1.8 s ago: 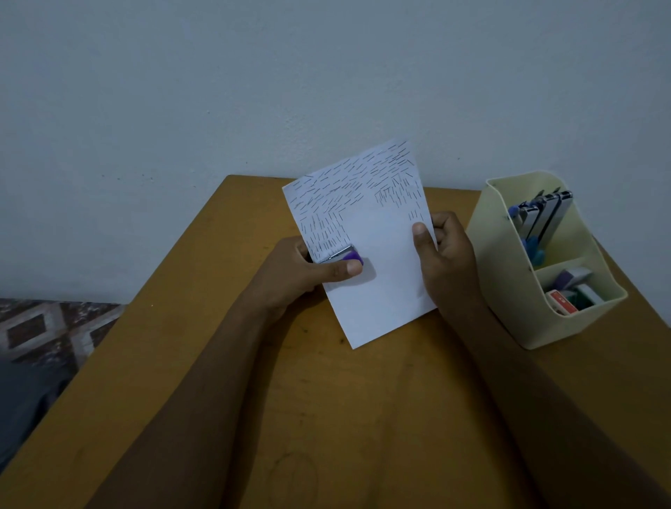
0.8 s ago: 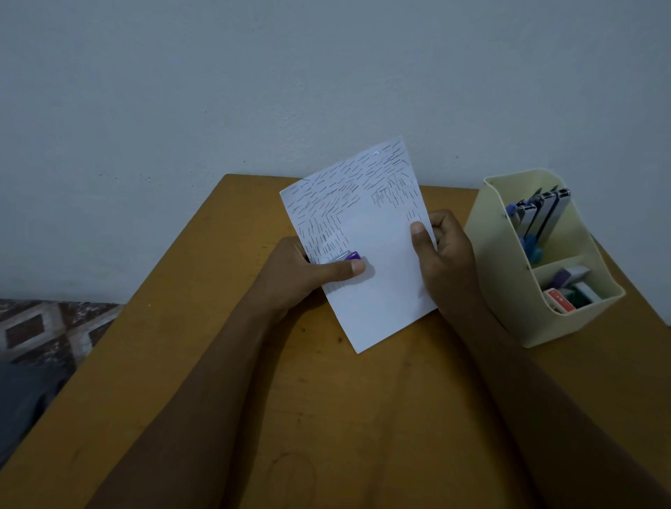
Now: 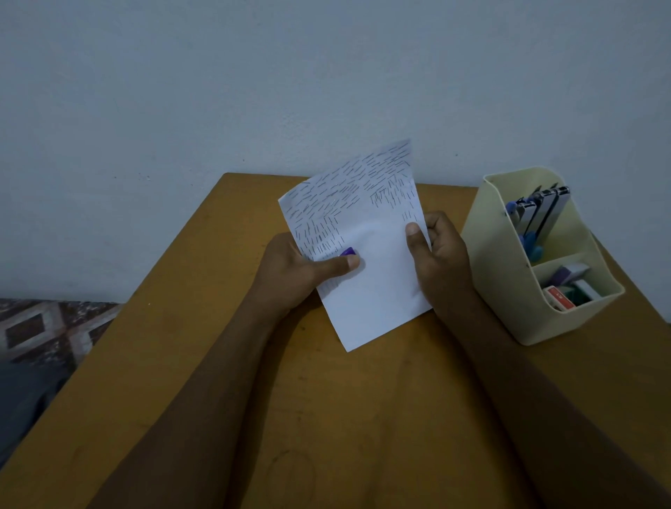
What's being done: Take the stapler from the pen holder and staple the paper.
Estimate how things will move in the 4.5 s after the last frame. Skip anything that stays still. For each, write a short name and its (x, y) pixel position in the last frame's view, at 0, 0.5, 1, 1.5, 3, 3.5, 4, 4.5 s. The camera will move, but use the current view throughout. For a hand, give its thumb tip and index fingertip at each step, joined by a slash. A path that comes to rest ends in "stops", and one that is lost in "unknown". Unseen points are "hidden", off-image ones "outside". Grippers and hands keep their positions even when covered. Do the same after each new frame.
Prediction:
purple and silver stapler: (330, 257) (337, 269) (336, 266) (335, 262) (333, 267) (336, 275) (335, 269) (334, 268)
left hand: (358, 256)/(342, 224) (365, 273)/(346, 234) (361, 266)/(351, 247) (360, 261)/(352, 240) (359, 271)/(348, 236) (359, 279)/(357, 257) (357, 272)/(355, 254) (357, 274)/(354, 251)

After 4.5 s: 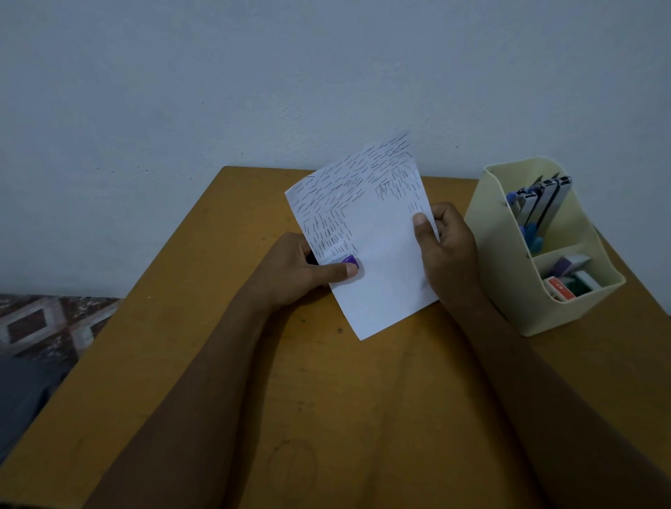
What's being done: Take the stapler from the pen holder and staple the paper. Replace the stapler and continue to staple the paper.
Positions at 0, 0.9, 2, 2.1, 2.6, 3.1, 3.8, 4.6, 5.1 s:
white paper with pen marks: (373, 233) (375, 235) (376, 234) (376, 233) (376, 234) (374, 236) (384, 237) (372, 260) (372, 260)
purple and silver stapler: (334, 260) (334, 266) (336, 268) (336, 268) (336, 267) (335, 267) (328, 252) (368, 231) (482, 195)
left hand: (357, 266)/(354, 244) (358, 268)/(353, 249) (359, 272)/(358, 246) (361, 273)/(358, 244) (359, 272)/(358, 248) (356, 272)/(358, 251) (345, 264)/(339, 242) (382, 247)/(367, 222) (495, 207)/(479, 170)
right hand: (418, 215)/(418, 216) (420, 215)/(421, 215) (421, 216)/(422, 217) (422, 215)/(422, 217) (421, 216)/(421, 218) (418, 217)/(418, 220) (427, 226)/(433, 220) (417, 256)/(410, 263) (547, 232)/(530, 238)

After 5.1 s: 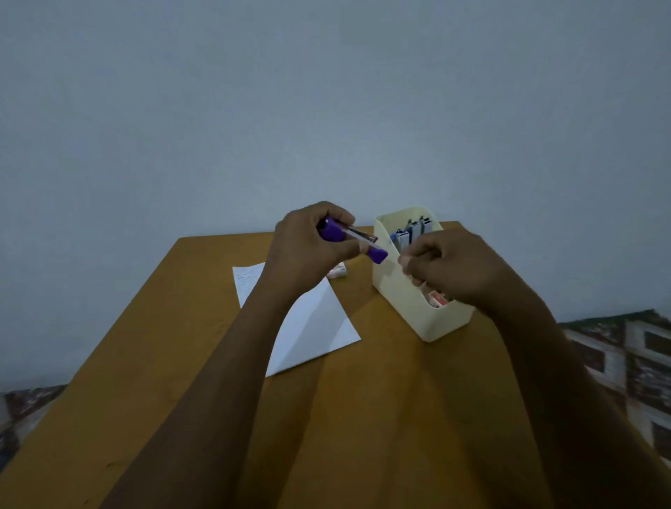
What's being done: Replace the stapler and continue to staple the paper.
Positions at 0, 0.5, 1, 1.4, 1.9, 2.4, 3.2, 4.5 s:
purple and silver stapler: (353, 238) (411, 195) (442, 221) (437, 236) (435, 241) (447, 250) (469, 251) (469, 251)
light blue and silver stapler: (426, 231) (426, 231) (426, 231) (426, 231) (426, 231) (426, 231) (458, 197) (286, 291)
cream pen holder: (417, 278) (422, 279) (425, 288) (426, 289) (424, 289) (432, 290) (446, 285) (446, 279)
left hand: (367, 245)/(352, 221) (416, 190)/(404, 169) (452, 214)/(438, 195) (446, 234)/(431, 218) (436, 240)/(428, 217) (443, 242)/(436, 224) (450, 169)/(443, 163) (285, 288)/(282, 294)
right hand: (407, 258)/(397, 263) (452, 230)/(446, 219) (457, 228)/(446, 220) (436, 244)/(435, 227) (453, 247)/(444, 242) (451, 247)/(453, 250) (467, 243)/(477, 245) (327, 292)/(324, 271)

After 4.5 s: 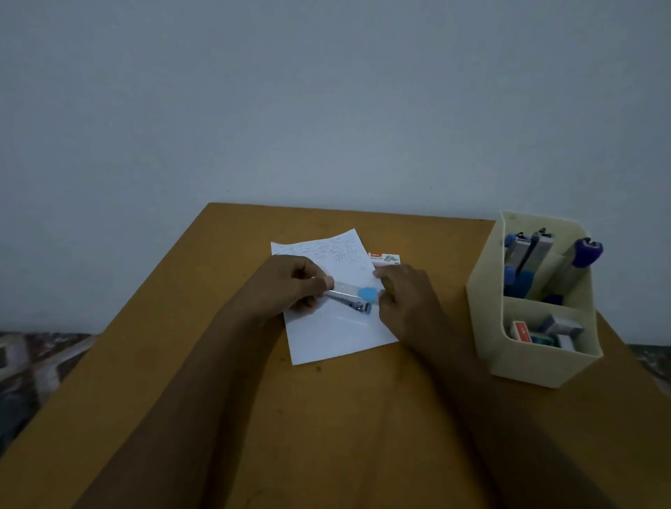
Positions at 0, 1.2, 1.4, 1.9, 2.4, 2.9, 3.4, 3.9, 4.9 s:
white paper with pen marks: (330, 294) (330, 294) (330, 294) (333, 308) (356, 342) (365, 361) (364, 371) (361, 370) (334, 317)
light blue and silver stapler: (346, 294) (347, 329) (352, 327) (372, 389) stops
small white staple box tray: hidden hidden hidden hidden hidden (307, 278) (302, 279) (300, 278) (346, 293)
left hand: (332, 281)/(326, 287) (342, 337)/(343, 323) (345, 332)/(347, 314) (285, 266)/(260, 265) (297, 275)/(300, 275) (285, 275)/(306, 278) (300, 287)/(304, 254) (298, 284)/(291, 268) (345, 303)/(336, 272)
right hand: (375, 290)/(374, 264) (379, 267)/(384, 261) (380, 270)/(382, 267) (368, 274)/(372, 278) (373, 268)/(392, 287) (388, 282)/(387, 281) (385, 286)/(384, 285) (366, 292)/(369, 272) (356, 306)/(352, 282)

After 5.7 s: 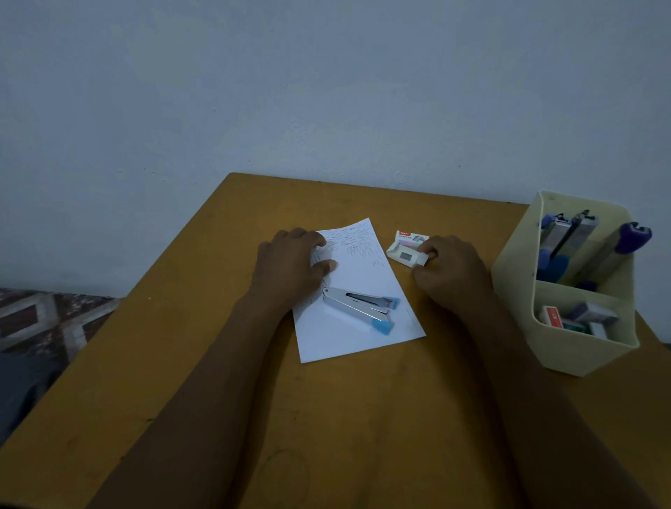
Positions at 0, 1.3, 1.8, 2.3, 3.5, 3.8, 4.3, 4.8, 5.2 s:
light blue and silver stapler: (361, 307) (357, 246) (371, 251) (370, 252) (383, 258) (380, 273) stops
left hand: (334, 257)/(324, 239) (338, 240)/(342, 260) (361, 255)/(363, 257) (355, 254)/(361, 252) (353, 283)/(346, 272) (363, 286)/(357, 267) (379, 275)/(386, 245) (384, 275)/(386, 257) (379, 275)/(367, 277)
right hand: (412, 263)/(419, 246) (381, 263)/(374, 248) (381, 241)/(378, 242) (384, 247)/(382, 248) (437, 224)/(428, 214) (418, 227)/(409, 220) (397, 235)/(384, 227) stops

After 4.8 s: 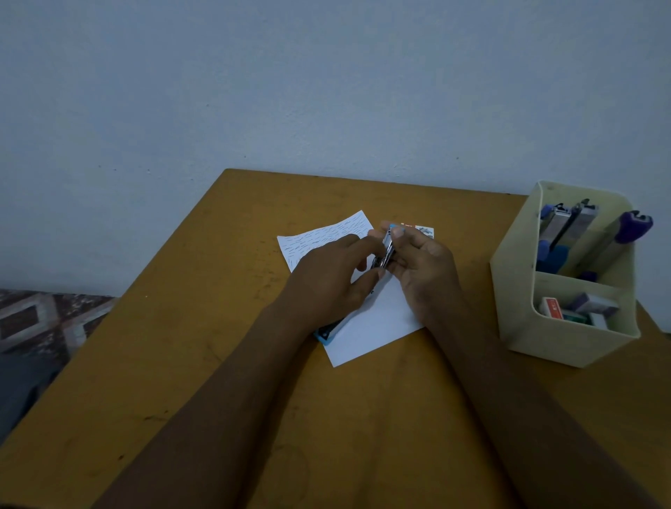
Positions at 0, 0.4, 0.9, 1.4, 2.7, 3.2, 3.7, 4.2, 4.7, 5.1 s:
left hand: (382, 270)/(384, 251) (377, 269)/(365, 271) (381, 272)/(381, 250) (385, 272)/(396, 223) (385, 271)/(385, 242) (385, 271)/(393, 225) (385, 270)/(385, 238) (383, 267)/(388, 230) (386, 269)/(386, 234) (386, 264)/(374, 255)

